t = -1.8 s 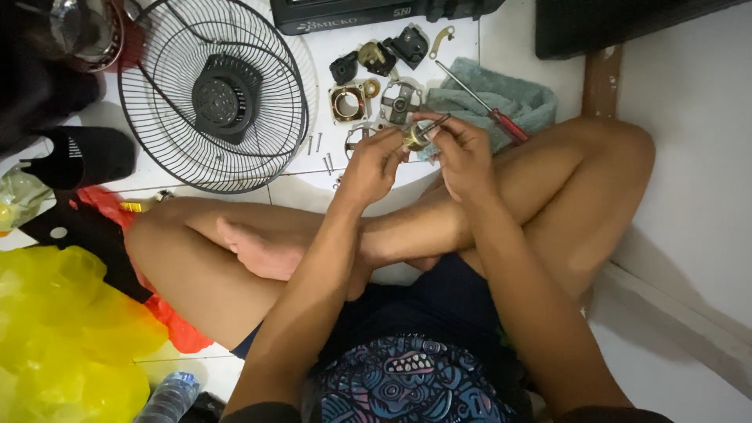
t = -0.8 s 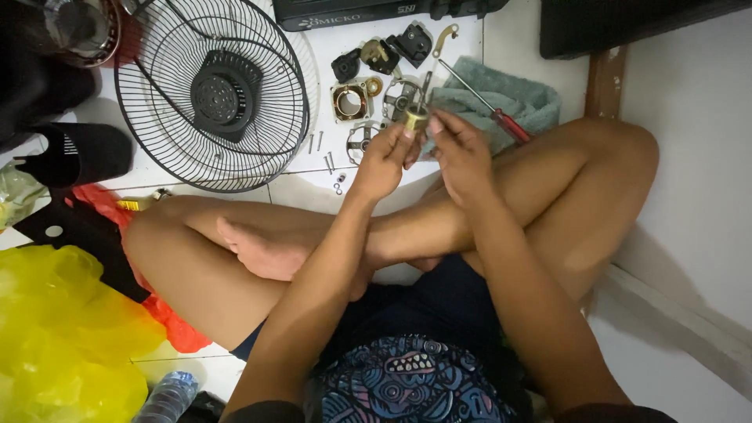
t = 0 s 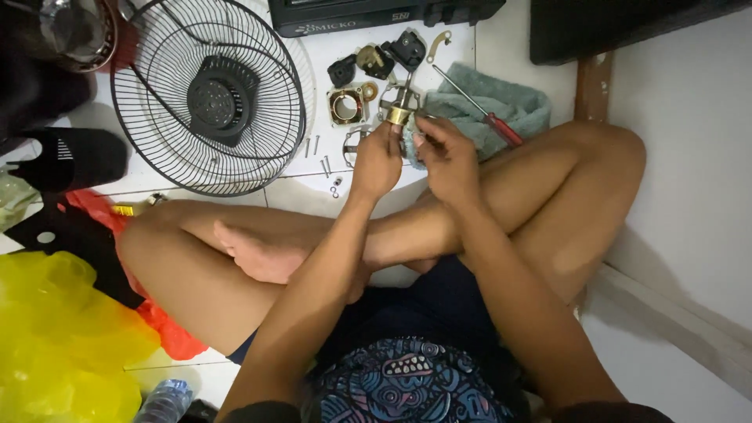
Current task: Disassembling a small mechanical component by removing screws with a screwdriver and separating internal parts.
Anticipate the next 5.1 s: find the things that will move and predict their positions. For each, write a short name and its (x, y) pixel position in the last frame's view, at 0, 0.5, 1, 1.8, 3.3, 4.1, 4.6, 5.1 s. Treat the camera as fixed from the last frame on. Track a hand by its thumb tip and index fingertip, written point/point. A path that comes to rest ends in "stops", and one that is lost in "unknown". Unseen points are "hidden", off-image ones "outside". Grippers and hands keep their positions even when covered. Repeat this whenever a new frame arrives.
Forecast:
brass-coloured motor rotor with steel shaft: (398, 114) (410, 121) (417, 132) (379, 105) (405, 111) (400, 110) stops
grey-green towel: (483, 112) (481, 112) (473, 111) (472, 112) (498, 100) (493, 114) (498, 112) (502, 115)
left hand: (393, 127)/(401, 147) (405, 133)/(404, 155) (405, 143)/(404, 158) (371, 119)/(390, 135) (398, 119)/(407, 138) (392, 120)/(403, 135) (393, 123)/(407, 139) (392, 123)/(406, 131)
right hand: (413, 139)/(415, 121) (418, 128)/(432, 117) (414, 123)/(411, 122) (428, 128)/(427, 115) (490, 116)/(490, 126) (481, 171)/(477, 150) (512, 132)/(512, 104) (546, 145)/(569, 127)

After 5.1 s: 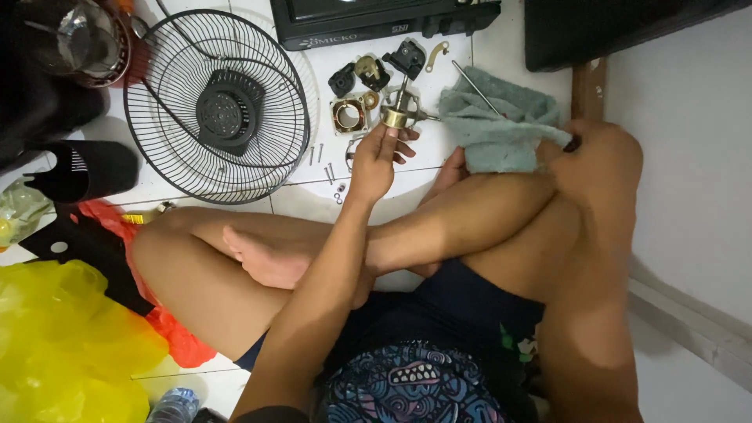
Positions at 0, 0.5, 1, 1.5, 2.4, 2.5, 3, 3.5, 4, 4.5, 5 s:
brass-coloured motor rotor with steel shaft: (395, 118) (412, 126) (417, 131) (431, 138) (421, 135) (422, 136) (433, 136) (421, 133) (423, 131) (445, 139) (446, 148)
grey-green towel: (501, 120) (496, 112) (496, 113) stops
left hand: (393, 130)/(407, 137) (405, 134)/(420, 149) (414, 139)/(423, 157) (424, 150)/(421, 169) (417, 151)/(419, 165) (416, 151)/(416, 163) (429, 158)/(425, 167) (419, 144)/(421, 168) (417, 150)/(420, 152) (441, 159)/(437, 164) (439, 165)/(431, 180)
right hand: (545, 148)/(568, 130) (443, 134)/(469, 151) (455, 131)/(441, 120) (425, 148)/(431, 136) (424, 140)/(441, 148) (426, 142)/(438, 150) (425, 139)/(435, 144) (442, 125)/(456, 149) (426, 139)/(429, 129) (428, 135)/(439, 145) (440, 110)/(453, 150)

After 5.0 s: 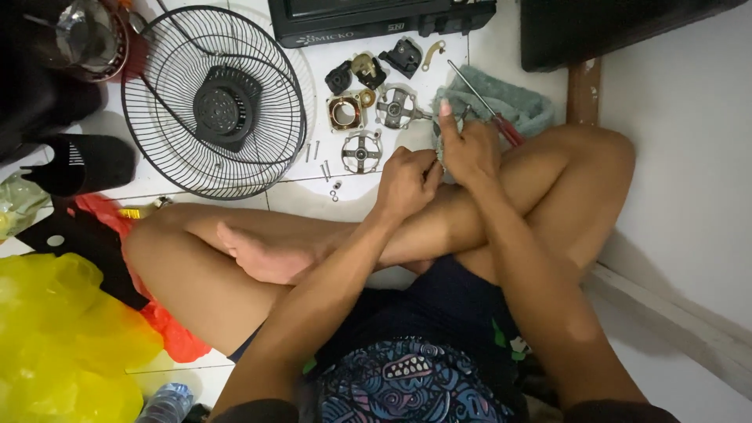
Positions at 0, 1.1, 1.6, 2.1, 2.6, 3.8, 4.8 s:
brass-coloured motor rotor with steel shaft: (448, 146) (431, 137) (426, 132) (436, 143) (429, 139) (421, 131) (422, 133)
left hand: (441, 162)/(432, 176) (425, 145)/(429, 170) (420, 138)/(427, 165) (429, 148)/(429, 176) (425, 154)/(421, 177) (421, 141)/(432, 163) (430, 152)/(424, 130)
right hand: (442, 107)/(454, 148) (458, 115)/(453, 152) (459, 148)/(455, 124) (430, 146)/(440, 141) (430, 140)/(451, 144) (440, 134)/(435, 122) (432, 135)/(446, 132)

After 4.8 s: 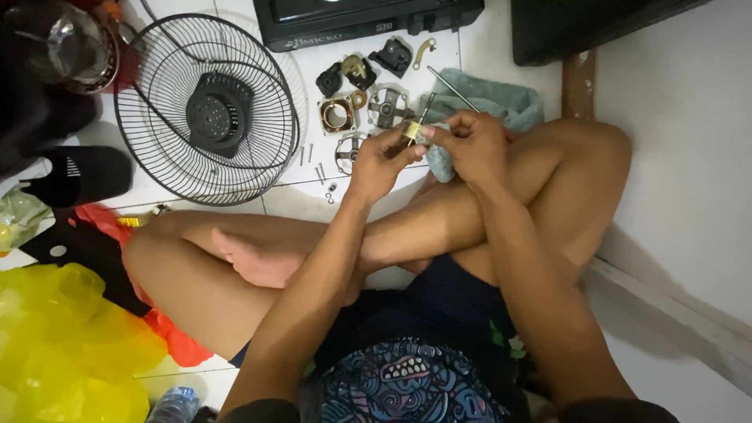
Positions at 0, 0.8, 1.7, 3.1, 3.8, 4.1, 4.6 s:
brass-coloured motor rotor with steel shaft: (414, 132) (412, 125) (422, 143) (433, 146) (412, 130) (420, 138) (415, 137)
left hand: (422, 150)/(416, 129) (409, 150)/(399, 117) (423, 158)/(423, 145) (431, 154)/(425, 168) (408, 133)/(421, 155) (414, 142)/(422, 162) (410, 142)/(419, 165)
right hand: (425, 133)/(439, 130) (414, 142)/(423, 120) (439, 121)/(443, 120) (443, 133)/(446, 147) (417, 139)/(419, 115) (413, 148)/(427, 128) (418, 145)/(427, 136)

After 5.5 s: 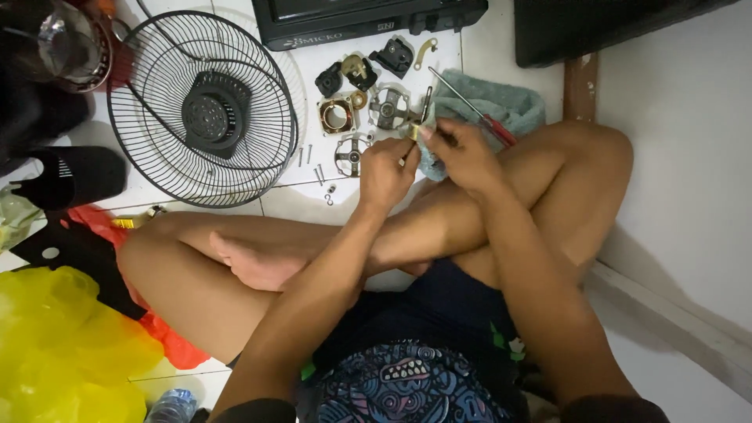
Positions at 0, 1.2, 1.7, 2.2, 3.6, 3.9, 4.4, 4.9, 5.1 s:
left hand: (415, 144)/(412, 162) (420, 143)/(414, 112) (407, 142)/(396, 117) (416, 143)/(409, 129) (416, 148)/(415, 127) (416, 154)/(420, 126) (414, 153)/(420, 160) (406, 142)/(418, 131) (406, 143)/(418, 132)
right hand: (421, 134)/(422, 142) (431, 121)/(432, 135) (435, 121)/(433, 121) (417, 138)/(433, 122) (414, 137)/(439, 162) (413, 141)/(444, 158) (418, 149)/(444, 159) (434, 124)/(452, 132) (425, 132)/(435, 127)

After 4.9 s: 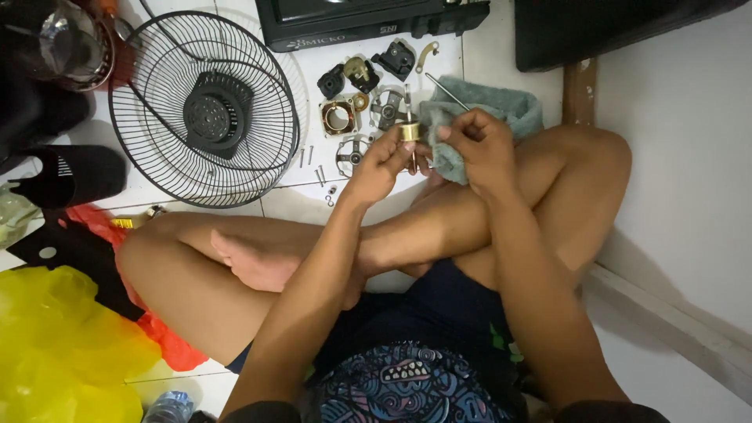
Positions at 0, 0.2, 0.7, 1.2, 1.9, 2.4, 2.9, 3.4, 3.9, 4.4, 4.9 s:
brass-coloured motor rotor with steel shaft: (410, 132) (412, 134) (416, 132) (417, 137) (420, 140) (423, 140) (422, 138) (417, 143) (421, 148) (422, 135) (422, 135)
grey-green towel: (481, 116) (481, 116) (483, 117) (482, 118) (480, 117) (478, 114) (475, 114) (482, 126) (483, 123) (488, 119) (498, 117)
left hand: (409, 144)/(420, 133) (408, 144)/(420, 134) (411, 143)/(418, 119) (396, 125)/(410, 159) (408, 149)/(415, 123) (408, 155)/(415, 132) (403, 154)/(412, 129) (407, 154)/(405, 175) (414, 160)/(413, 173) (418, 149)/(423, 118) (416, 143)/(415, 115)
right hand: (437, 126)/(454, 134) (428, 134)/(437, 129) (427, 132)/(436, 130) (415, 135)/(429, 125) (417, 138)/(437, 152) (415, 141)/(444, 158) (417, 141)/(436, 143) (424, 151)/(437, 152) (443, 135)/(453, 118) (449, 127)/(450, 125) (440, 150)/(455, 140)

